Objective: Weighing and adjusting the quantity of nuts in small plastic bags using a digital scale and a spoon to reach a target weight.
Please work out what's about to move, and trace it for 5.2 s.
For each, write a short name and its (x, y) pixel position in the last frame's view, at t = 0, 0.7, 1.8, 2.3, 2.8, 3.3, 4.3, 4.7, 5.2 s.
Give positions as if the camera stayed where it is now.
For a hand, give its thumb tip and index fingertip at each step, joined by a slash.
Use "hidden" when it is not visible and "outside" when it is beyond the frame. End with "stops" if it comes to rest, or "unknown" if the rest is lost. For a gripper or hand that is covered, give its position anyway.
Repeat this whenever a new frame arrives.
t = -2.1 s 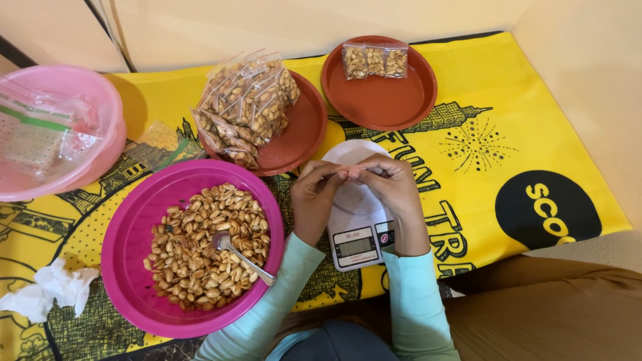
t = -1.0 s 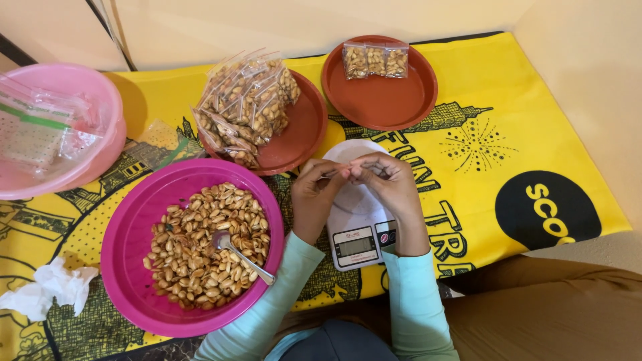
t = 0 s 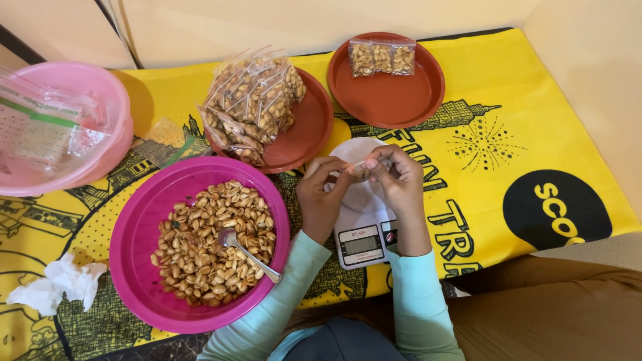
small zip bag of nuts: (358, 171) (360, 170) (355, 163) (353, 162) (352, 163) (344, 154) (346, 156) (344, 159) (344, 161)
left hand: (351, 167)/(350, 164) (346, 167)/(347, 162) (367, 180)/(352, 153) (365, 180)/(348, 152) (366, 182)/(350, 156) (346, 169)/(336, 152) (349, 172)/(338, 152) (350, 171)/(340, 154) (343, 167)/(337, 153)
right hand: (368, 159)/(370, 159) (374, 156)/(374, 157) (366, 168)/(370, 151) (362, 167)/(369, 147) (363, 162)/(370, 144) (350, 174)/(357, 145) (359, 164)/(365, 143) (355, 170)/(361, 146) (358, 169)/(361, 150)

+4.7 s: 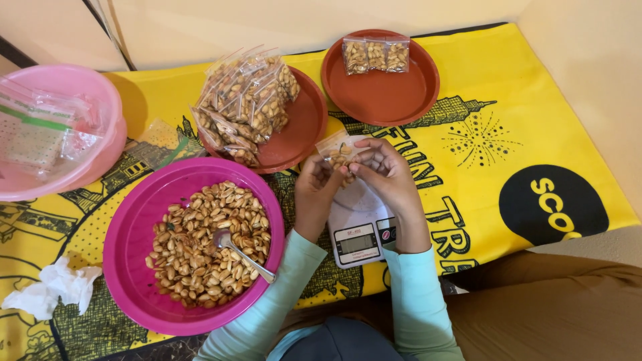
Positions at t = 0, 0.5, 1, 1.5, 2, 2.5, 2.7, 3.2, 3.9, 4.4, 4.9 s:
small zip bag of nuts: (340, 157) (340, 160) (334, 152) (334, 152) (337, 152) (339, 155) (342, 156) (386, 123) (401, 49) (388, 41) (400, 40)
left hand: (346, 169)/(336, 152) (339, 166)/(333, 152) (333, 162)/(324, 148) (351, 174)/(326, 145) (350, 174)/(329, 147) (341, 167)/(329, 149) stops
right hand: (351, 169)/(357, 144) (354, 167)/(357, 149) (355, 164)/(362, 142) (350, 168)/(357, 143) (355, 161)/(360, 143) (360, 156)/(363, 142) (357, 161)/(363, 142) (396, 130)/(401, 125) (400, 48)/(398, 36) (385, 38)/(384, 26) (398, 39)/(398, 22)

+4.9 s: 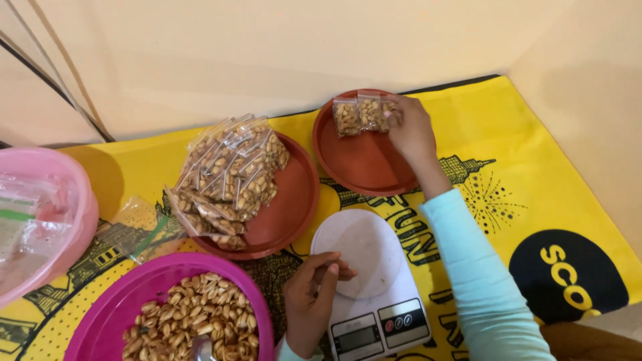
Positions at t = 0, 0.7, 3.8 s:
left hand: (336, 269)/(339, 258) (348, 279)/(352, 267) (354, 276)/(360, 270)
right hand: (390, 117)/(389, 99) (424, 134)/(428, 110) unknown

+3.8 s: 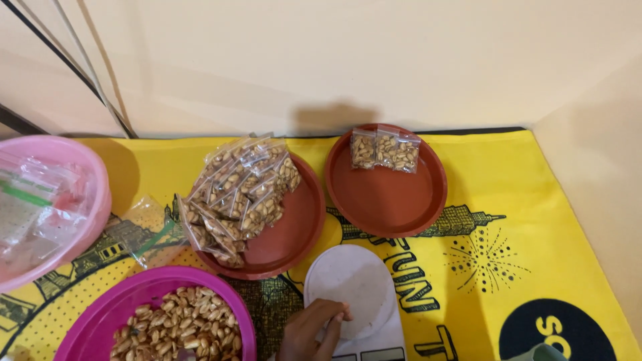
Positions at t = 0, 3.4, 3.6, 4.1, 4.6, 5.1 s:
left hand: (339, 318)/(346, 313) (351, 331)/(358, 316) (354, 334)/(361, 319) (353, 347)/(361, 332) (353, 337)/(357, 330) (332, 335)/(335, 327)

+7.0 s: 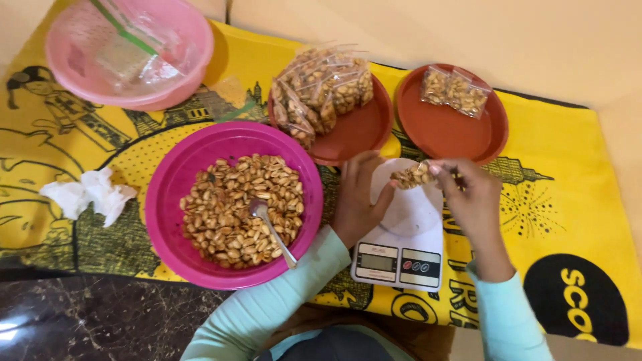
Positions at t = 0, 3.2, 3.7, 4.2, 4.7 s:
small zip bag of nuts: (414, 175) (417, 196) stops
left hand: (396, 183)/(385, 160) (400, 182)/(406, 179) (400, 181)/(394, 186) (399, 181)/(400, 184) (408, 194)/(412, 194)
right hand: (435, 170)/(434, 163) outside (527, 237)/(511, 243) (438, 220)/(440, 211) (416, 219)/(423, 205)

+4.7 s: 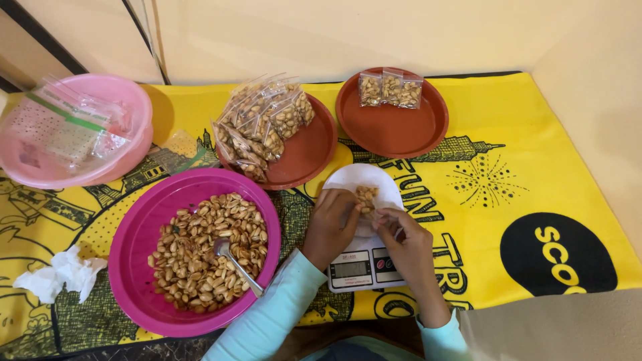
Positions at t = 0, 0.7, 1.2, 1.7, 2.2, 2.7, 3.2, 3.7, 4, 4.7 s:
left hand: (358, 205)/(361, 204) (374, 222)/(373, 208) (369, 222)/(374, 211) (364, 215)/(370, 212) (370, 218)/(364, 211) (362, 214)/(364, 213) (369, 217)/(365, 213) (369, 212)/(368, 213) (366, 210)/(368, 215) (371, 215)/(369, 221)
right hand: (377, 226)/(379, 211) (375, 213)/(391, 197) (376, 214)/(385, 199) (368, 217)/(376, 206) (373, 215)/(369, 215) (369, 215)/(368, 214) (372, 215)/(370, 216) (369, 214)/(372, 213) (369, 214)/(371, 212) (381, 215)/(379, 229)

